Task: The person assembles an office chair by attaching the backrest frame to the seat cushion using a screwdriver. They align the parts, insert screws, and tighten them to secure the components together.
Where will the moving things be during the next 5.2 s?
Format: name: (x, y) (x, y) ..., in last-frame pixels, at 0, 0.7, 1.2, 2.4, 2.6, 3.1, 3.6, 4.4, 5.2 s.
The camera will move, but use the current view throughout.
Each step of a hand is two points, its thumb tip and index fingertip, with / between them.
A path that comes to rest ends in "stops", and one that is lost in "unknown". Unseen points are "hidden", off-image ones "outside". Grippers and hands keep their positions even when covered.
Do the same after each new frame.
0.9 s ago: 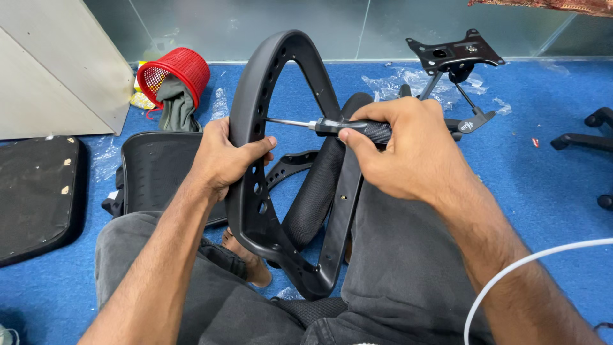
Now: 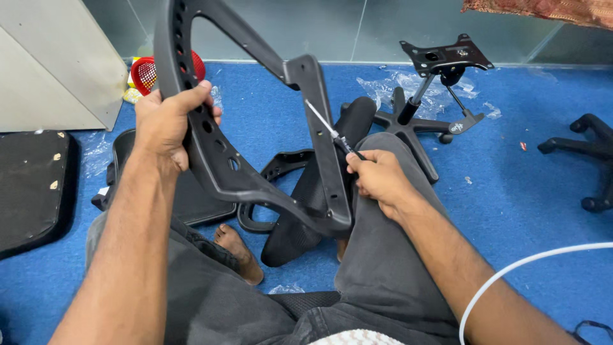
black plastic armrest frame: (251, 120) (222, 82) (324, 162) (297, 166) (294, 170) (312, 153) (311, 161) (300, 189) (292, 174)
black-handled screwdriver: (340, 142) (326, 138) (341, 127) (344, 151) (342, 154) (358, 163) (372, 118) (317, 135) (393, 107)
left hand: (207, 86)/(201, 91) (209, 71)/(183, 54) (279, 197)/(284, 171) (314, 176)/(307, 166) (316, 180)/(307, 173) (296, 204)/(298, 174) (272, 195)/(289, 186) (319, 85)/(337, 132) (306, 233)/(303, 194)
right hand: (349, 153)/(350, 168) (335, 151)/(327, 158) (396, 111)/(349, 137) (343, 141)/(338, 156) (339, 147)/(336, 160) (354, 136)/(347, 146) (339, 140)/(340, 148) (304, 171)/(310, 182) (382, 116)/(373, 133)

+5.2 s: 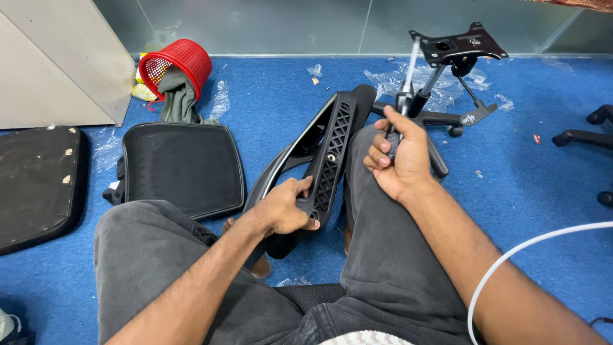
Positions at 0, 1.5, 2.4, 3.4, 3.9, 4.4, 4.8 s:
black plastic armrest frame: (302, 168) (277, 150) (287, 116) (255, 143) (237, 176) (237, 180) (230, 181)
black-handled screwdriver: (404, 99) (343, 185) hidden (348, 205) (324, 189) (275, 142) (281, 153)
black mesh seat cushion: (330, 177) (327, 152) (287, 132) (274, 128) (271, 162) (280, 159) (289, 151)
left hand: (316, 226)/(312, 188) (291, 172)/(274, 136) (296, 139)/(275, 118) (287, 116)/(258, 114) (259, 141)/(227, 141) (265, 149)/(227, 153) (252, 127)/(215, 158)
right hand: (392, 108)/(383, 126) (326, 174)/(334, 178) (292, 200)/(260, 204) (322, 194)/(324, 209) (309, 196)/(315, 211) (256, 209)/(284, 170) (270, 215)/(277, 150)

